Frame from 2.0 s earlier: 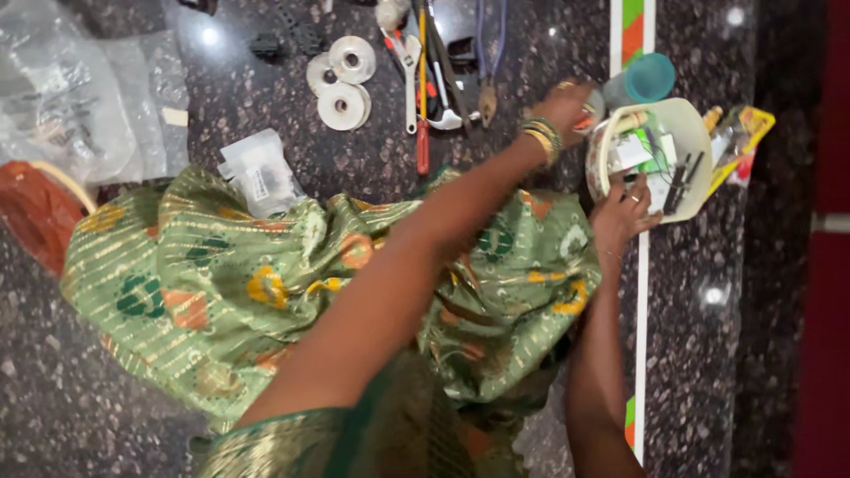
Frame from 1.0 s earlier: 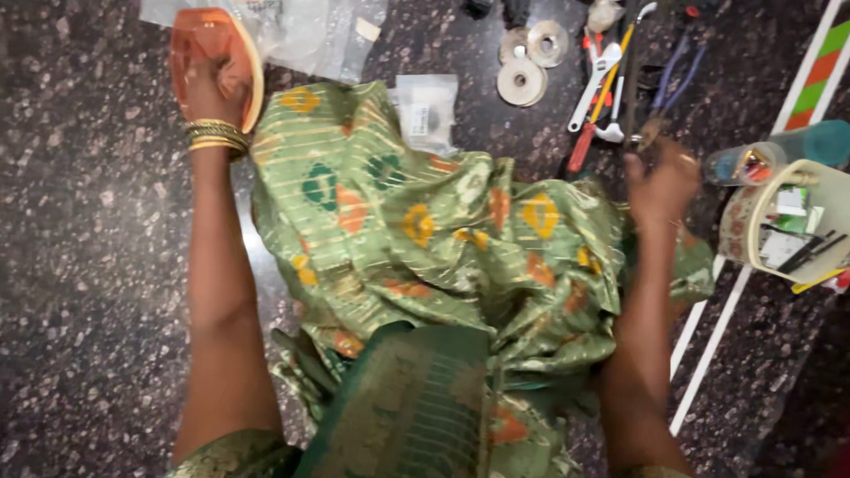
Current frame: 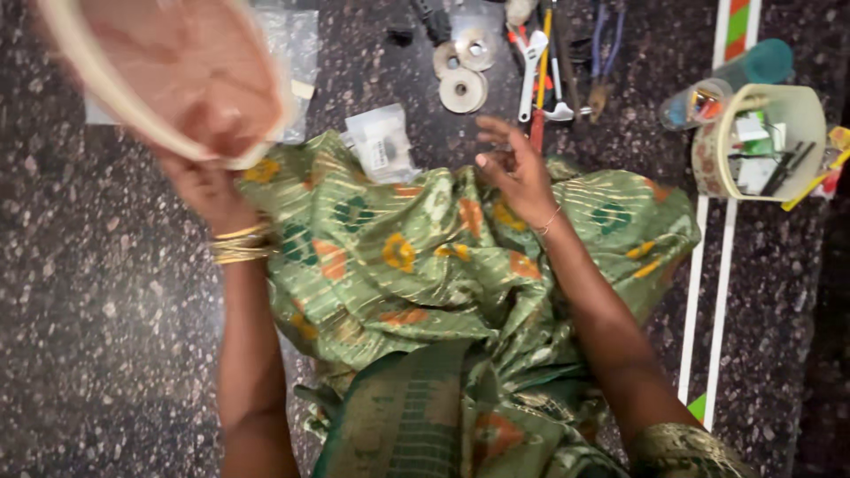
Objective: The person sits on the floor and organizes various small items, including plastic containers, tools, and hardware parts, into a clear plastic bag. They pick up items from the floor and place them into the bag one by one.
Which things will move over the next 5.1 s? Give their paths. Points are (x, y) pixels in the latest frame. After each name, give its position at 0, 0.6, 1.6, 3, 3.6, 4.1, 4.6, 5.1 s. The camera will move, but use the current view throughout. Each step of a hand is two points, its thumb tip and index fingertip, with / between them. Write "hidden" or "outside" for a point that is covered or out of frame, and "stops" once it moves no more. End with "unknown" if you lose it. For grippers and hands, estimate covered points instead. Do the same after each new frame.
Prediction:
orange lid with cream rim: (173, 73) (820, 141) (841, 129) (768, 204) stops
bunch of small plastic packets: (381, 143) (381, 143) (381, 143) (401, 131) (483, 61) (691, 10) (719, 35) (664, 98)
crinkled clear plastic bag: (201, 80) (201, 80) (201, 80) (201, 80) (201, 80) (201, 80) (201, 80) (222, 111)
left hand: (209, 158)/(166, 138) (725, 172)/(718, 134) (762, 154)/(742, 109) (194, 422)/(151, 468) (205, 454)/(166, 466) (156, 284)/(147, 268) (299, 171)/(292, 146) (285, 161)/(280, 141)
right hand: (476, 160)/(482, 120) outside (808, 128)/outside (409, 153)/(383, 140) (502, 58)/(505, 29) (692, 15)/outside (651, 60)/outside (443, 158)/(435, 139)

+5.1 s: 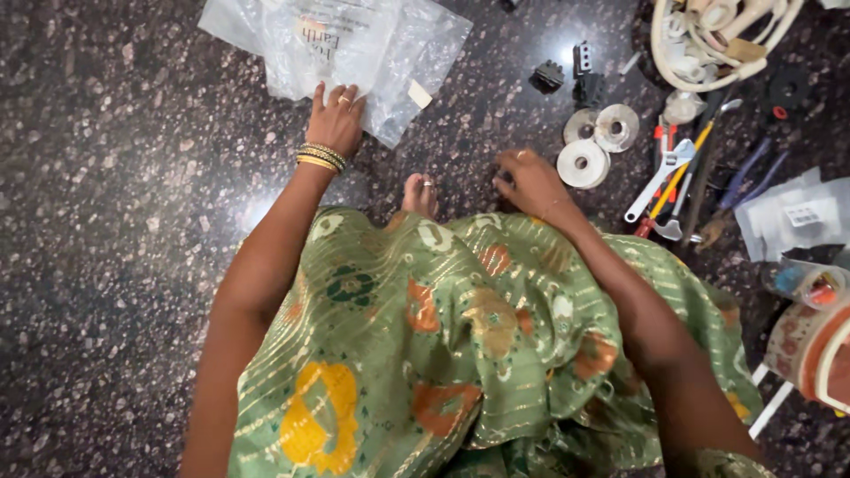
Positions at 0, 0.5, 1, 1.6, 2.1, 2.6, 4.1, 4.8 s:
crinkled clear plastic bag: (323, 46) (304, 32) (219, 42) (239, 61) (267, 25) stops
frosted plastic bag with stickers: (418, 66) (418, 66) (418, 66) (418, 66) (386, 21) (368, 22) (482, 0) outside
left hand: (355, 117)/(360, 98) (312, 72)/(313, 51) (222, 105)/(211, 84) (320, 124)/(320, 110) (381, 65)/(386, 40) (367, 74)/(379, 48) (458, 72)/(487, 10) (465, 52)/outside
right hand: (499, 184)/(500, 164) (499, 202)/(495, 183) (504, 205)/(501, 188) (518, 192)/(522, 186) (527, 175)/(531, 167) (570, 116)/(571, 107) (683, 2)/outside (570, 74)/(583, 52)

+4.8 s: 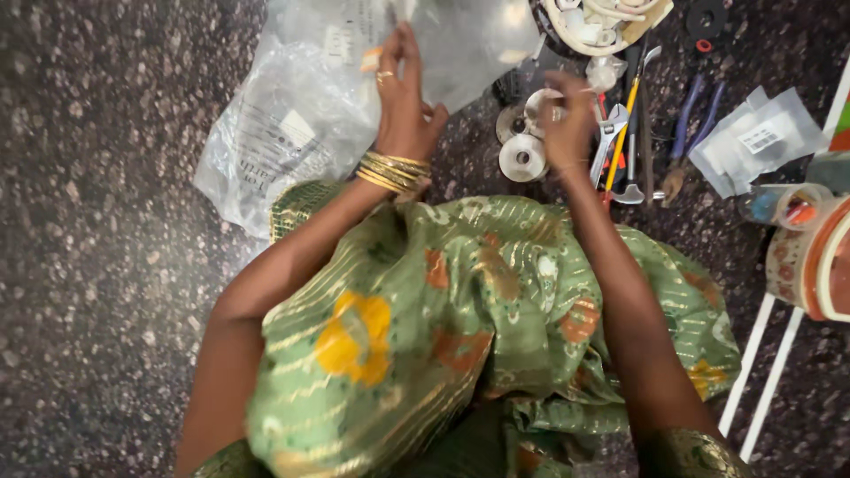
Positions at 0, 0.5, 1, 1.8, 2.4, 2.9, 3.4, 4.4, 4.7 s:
frosted plastic bag with stickers: (445, 46) (405, 43) (458, 70) (540, 111) (519, 100) (599, 151) (536, 155) (584, 181) (577, 187)
chunky black plastic part: hidden (495, 115) hidden hidden (432, 94) (462, 98) (494, 101) (500, 116) (501, 121)
black plastic block: (507, 88) hidden hidden hidden (560, 132) (762, 131) (674, 138) (535, 148) hidden
left hand: (436, 104)/(405, 21) outside unknown
right hand: (544, 94)/(551, 70) (492, 139)/(493, 107) (500, 143)/(508, 116) (622, 101)/(621, 85) (543, 139)/(558, 121) (759, 133)/(781, 108) (629, 89)/(637, 86) (642, 141)/(663, 115) (571, 81)/(585, 64)

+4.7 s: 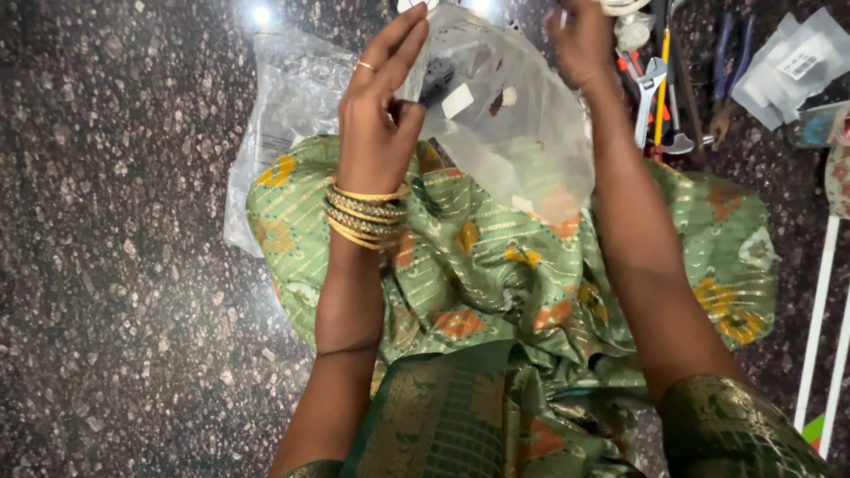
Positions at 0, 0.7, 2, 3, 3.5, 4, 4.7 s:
frosted plastic bag with stickers: (498, 113) (488, 113) (531, 96) (529, 107) (514, 111) (517, 99) (521, 94)
chunky black plastic part: (436, 73) (433, 72) (453, 73) (458, 90) (457, 84) (450, 85) hidden
round metal flange: (579, 135) (579, 135) hidden (647, 108) hidden hidden hidden
round metal flange: hidden hidden hidden hidden (585, 92) (597, 93) (551, 93)
left hand: (403, 105)/(425, 19) (448, 111)/(401, 12) (440, 103)/(434, 23) (445, 116)/(461, 49) (444, 117)/(455, 38) (438, 108)/(461, 52) (443, 108)/(462, 54)
right hand: (537, 24)/(548, 3) (522, 83)/(526, 73) (555, 106)/(567, 84) (634, 101)/(644, 81) (633, 51)/(633, 50) (570, 96)/(581, 96) (573, 112)/(586, 68)

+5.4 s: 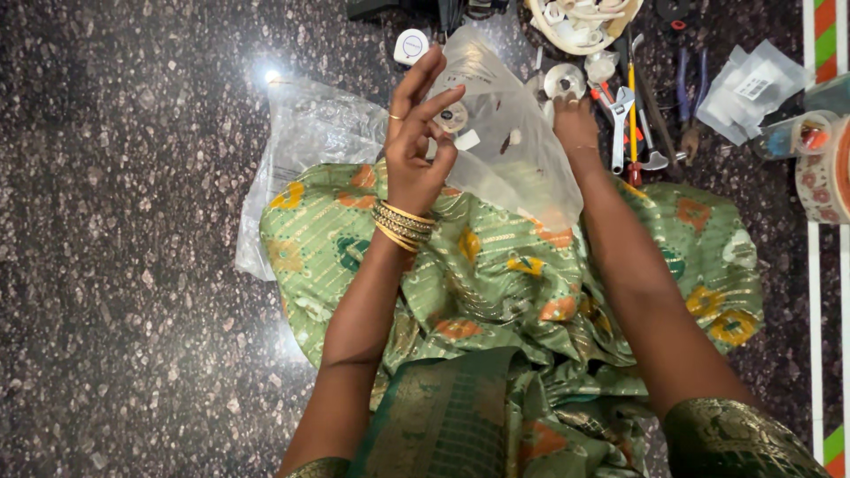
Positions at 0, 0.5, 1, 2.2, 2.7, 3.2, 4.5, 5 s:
frosted plastic bag with stickers: (502, 133) (508, 130) (503, 131) (504, 148) (503, 160) (501, 157) (508, 152) (528, 152)
round metal flange: (547, 101) (617, 66) hidden (473, 130) (476, 134) (483, 132) hidden hidden
round metal flange: (564, 82) (564, 82) hidden (630, 63) (520, 135) hidden (494, 115) (513, 109)
left hand: (442, 139)/(461, 92) (444, 132)/(461, 85) (448, 139)/(465, 90) (447, 136)/(465, 97) (453, 144)/(472, 103) (457, 146)/(473, 109) (475, 176)/(460, 192) (488, 177)/(464, 203)
right hand: (552, 128)/(559, 98) (639, 73)/(637, 66) (566, 82)/(565, 52) (665, 59)/(660, 68) (527, 110)/(542, 108) (508, 128)/(513, 113) (592, 96)/(601, 89) (598, 2)/outside

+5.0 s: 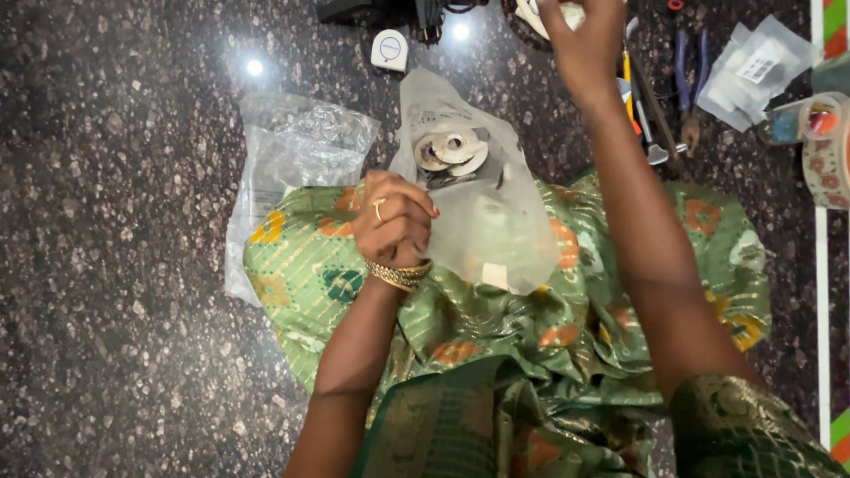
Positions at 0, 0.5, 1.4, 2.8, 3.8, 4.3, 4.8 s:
frosted plastic bag with stickers: (475, 186) (472, 183) (455, 180) (449, 202) (461, 159) (477, 168) (456, 172)
round metal flange: (454, 145) (450, 125) (426, 149) hidden hidden hidden hidden
coiled white hose: (545, 16) (544, 25) (543, 37) (496, 60) stops
small cream plastic tap: hidden hidden hidden (438, 183) (421, 147) (438, 163) hidden
large cream plastic tap: hidden hidden (525, 10) (525, 10) outside (594, 18) (473, 179)
left hand: (436, 217)/(418, 243) (430, 217)/(413, 240) (416, 215)/(402, 240) (415, 225)/(403, 250) (409, 213)/(401, 235) (421, 209)/(413, 232) (427, 216)/(422, 240)

